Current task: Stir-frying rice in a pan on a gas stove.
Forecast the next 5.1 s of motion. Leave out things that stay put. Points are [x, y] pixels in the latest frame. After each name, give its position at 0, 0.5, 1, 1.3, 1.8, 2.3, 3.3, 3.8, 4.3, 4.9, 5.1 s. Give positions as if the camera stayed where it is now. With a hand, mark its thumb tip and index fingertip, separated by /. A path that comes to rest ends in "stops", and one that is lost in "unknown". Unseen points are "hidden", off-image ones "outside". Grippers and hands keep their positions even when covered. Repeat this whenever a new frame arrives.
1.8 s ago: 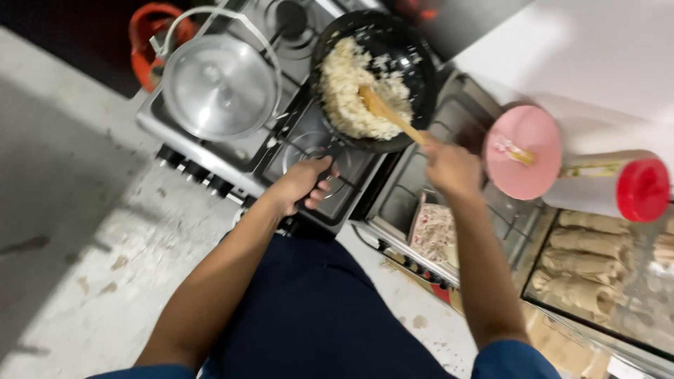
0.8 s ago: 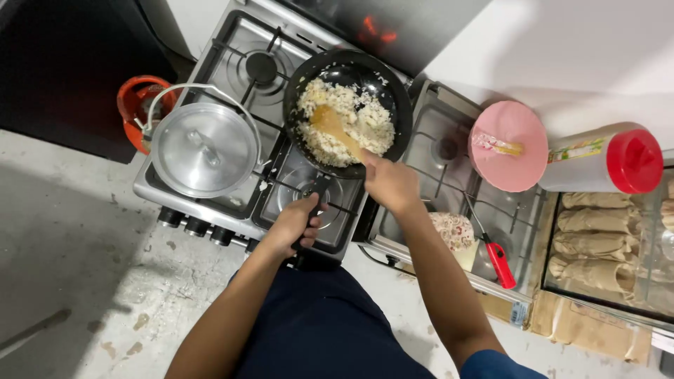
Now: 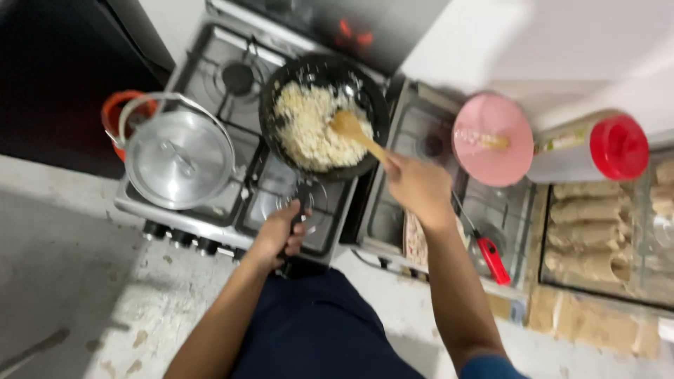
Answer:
black frying pan with rice: [324, 118] [326, 113] [323, 110] [325, 116] [328, 110] [328, 112] [328, 102] [319, 94] [324, 100] [308, 155] [293, 178]
wooden spoon: [365, 141] [360, 146] [374, 135] [369, 143] [373, 136] [373, 125] [369, 119] [350, 115] [349, 136] [364, 197] [364, 197]
left hand: [295, 196]/[309, 209] [296, 195]/[309, 208] [295, 194]/[309, 207] [293, 195]/[307, 207] [294, 193]/[306, 205] [293, 192]/[306, 205] [290, 184]/[304, 198] [282, 173]/[292, 191] [298, 164]/[302, 186] [279, 166]/[289, 182] [279, 177]/[287, 188]
right hand: [387, 165]/[384, 162] [382, 169]/[382, 169] [393, 158]/[389, 152] [384, 162]/[390, 168] [387, 157]/[383, 154] [389, 152]/[384, 149] [386, 139]/[382, 136] [366, 150]/[366, 151] [359, 167]/[370, 158] [272, 281]/[271, 273] [269, 269]/[267, 261]

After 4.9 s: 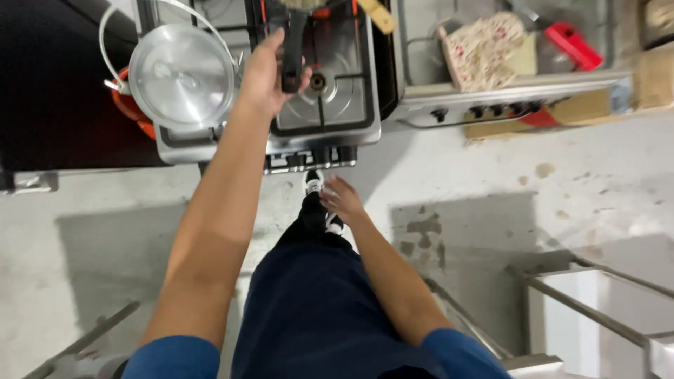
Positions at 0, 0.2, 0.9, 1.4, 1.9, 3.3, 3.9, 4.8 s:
black frying pan with rice: [300, 5] [297, 42] [298, 33] [297, 34] [298, 34] [298, 40] stops
left hand: [277, 35]/[298, 54] [282, 46]/[299, 61] [292, 54]/[299, 60] stops
right hand: [337, 180]/[334, 178] [329, 170]/[325, 167] stops

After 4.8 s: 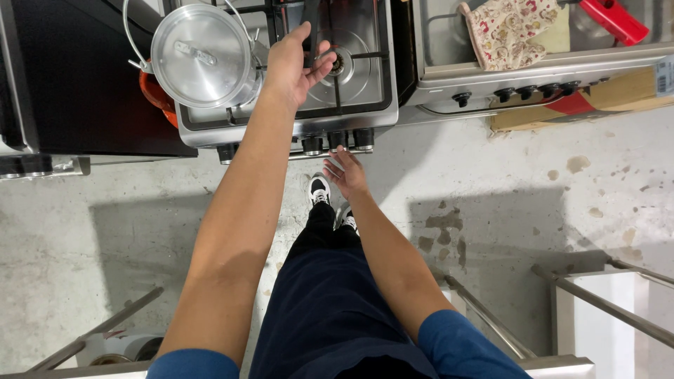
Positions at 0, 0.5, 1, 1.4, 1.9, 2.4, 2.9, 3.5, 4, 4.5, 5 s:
black frying pan with rice: [310, 13] [310, 13] outside outside outside outside outside outside outside outside outside
left hand: [303, 27]/[314, 35] [303, 27]/[316, 35] [303, 24]/[317, 33] [312, 7]/[328, 21] [322, 36]/[336, 56] [346, 12]/[367, 52] outside/[362, 21] [332, 28]/[345, 53] [334, 8]/[348, 32] outside/[344, 19] [338, 24]/[350, 47]
right hand: [341, 149]/[338, 152] [343, 148]/[337, 147] [360, 176]/[366, 181] outside outside outside outside outside outside outside outside

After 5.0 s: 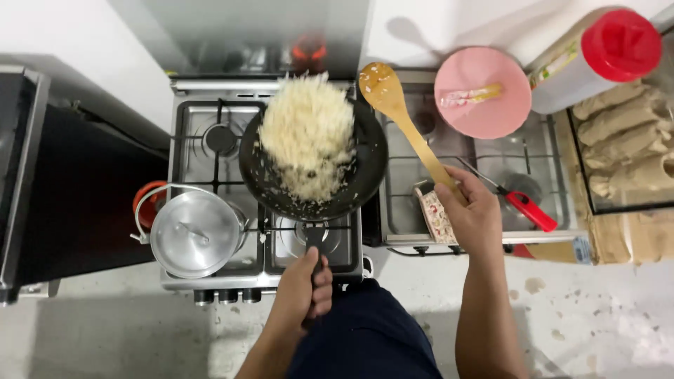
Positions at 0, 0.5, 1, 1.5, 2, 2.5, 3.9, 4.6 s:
black frying pan with rice: [313, 156] [317, 137] [311, 124] [311, 169] [310, 136] [297, 131] [303, 137] [302, 137]
wooden spoon: [412, 134] [413, 135] [419, 129] [410, 145] [378, 128] [323, 168] [367, 153] [365, 161]
left hand: [314, 238]/[321, 257] [322, 226]/[330, 247] [317, 212]/[323, 233] [307, 244]/[315, 277] [305, 221]/[314, 237] [300, 210]/[312, 224] [307, 216]/[315, 227] [304, 217]/[313, 227]
right hand: [439, 190]/[443, 171] [439, 190]/[447, 170] [440, 188]/[450, 173] [435, 190]/[444, 172] [406, 165]/[405, 150] [376, 182]/[358, 167] [403, 147]/[394, 148] [405, 155]/[391, 155]

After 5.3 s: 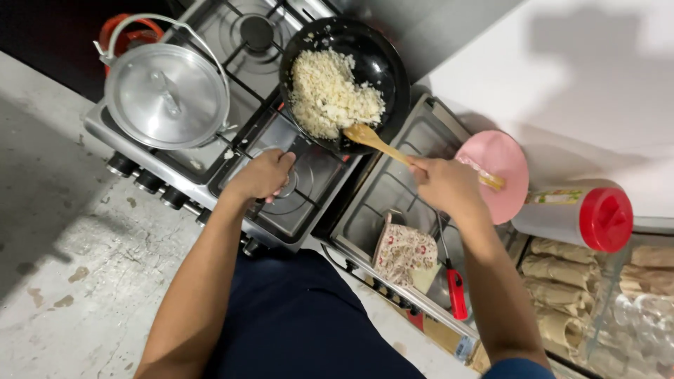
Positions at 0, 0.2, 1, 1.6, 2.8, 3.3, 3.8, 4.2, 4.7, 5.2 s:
black frying pan with rice: [344, 85] [345, 83] [347, 85] [343, 82] [348, 77] [345, 79] [350, 77] [349, 78] [351, 84] [339, 64]
wooden spoon: [385, 148] [385, 131] [380, 155] [376, 152] [413, 138] [388, 96] [335, 132] [382, 125] [378, 112] [496, 153]
left hand: [290, 157]/[290, 173] [291, 158]/[290, 173] [290, 160]/[289, 175] [288, 156]/[286, 169] [290, 153]/[298, 162] [288, 149]/[293, 158] [290, 147]/[300, 161] [292, 147]/[297, 166] [285, 150]/[289, 172] [260, 113]/[272, 141]
right hand: [420, 171]/[408, 162] [419, 161]/[409, 153] [412, 175]/[400, 167] [409, 179]/[398, 169] [435, 166]/[435, 155] [408, 129]/[405, 118] [374, 178]/[361, 143] [395, 170]/[390, 145] [396, 162]/[390, 133] [479, 134]/[487, 158]

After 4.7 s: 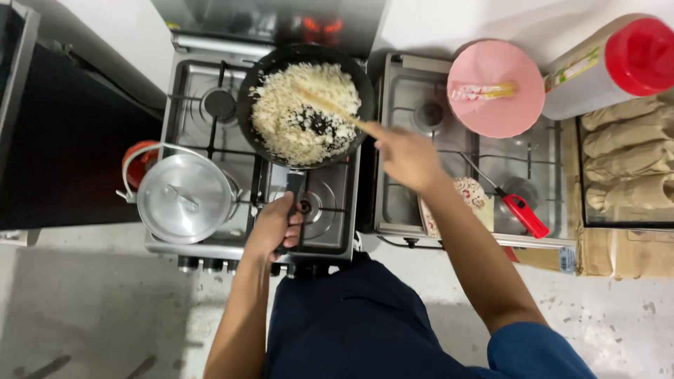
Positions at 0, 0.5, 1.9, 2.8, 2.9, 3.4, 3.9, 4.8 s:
black frying pan with rice: [305, 106] [271, 116] [306, 95] stops
wooden spoon: [342, 113] [452, 94] [343, 132] [338, 138] [334, 115] [345, 92] [357, 97] [351, 102]
left hand: [287, 191]/[300, 206] [237, 191]/[258, 205] [287, 178]/[304, 184] stops
right hand: [383, 144]/[364, 123] [426, 88]/[447, 103] [381, 142]/[370, 135] [388, 137]/[365, 131] [381, 130]/[360, 121] [383, 111]/[379, 110] [392, 107]/[378, 97] [386, 125]/[380, 120]

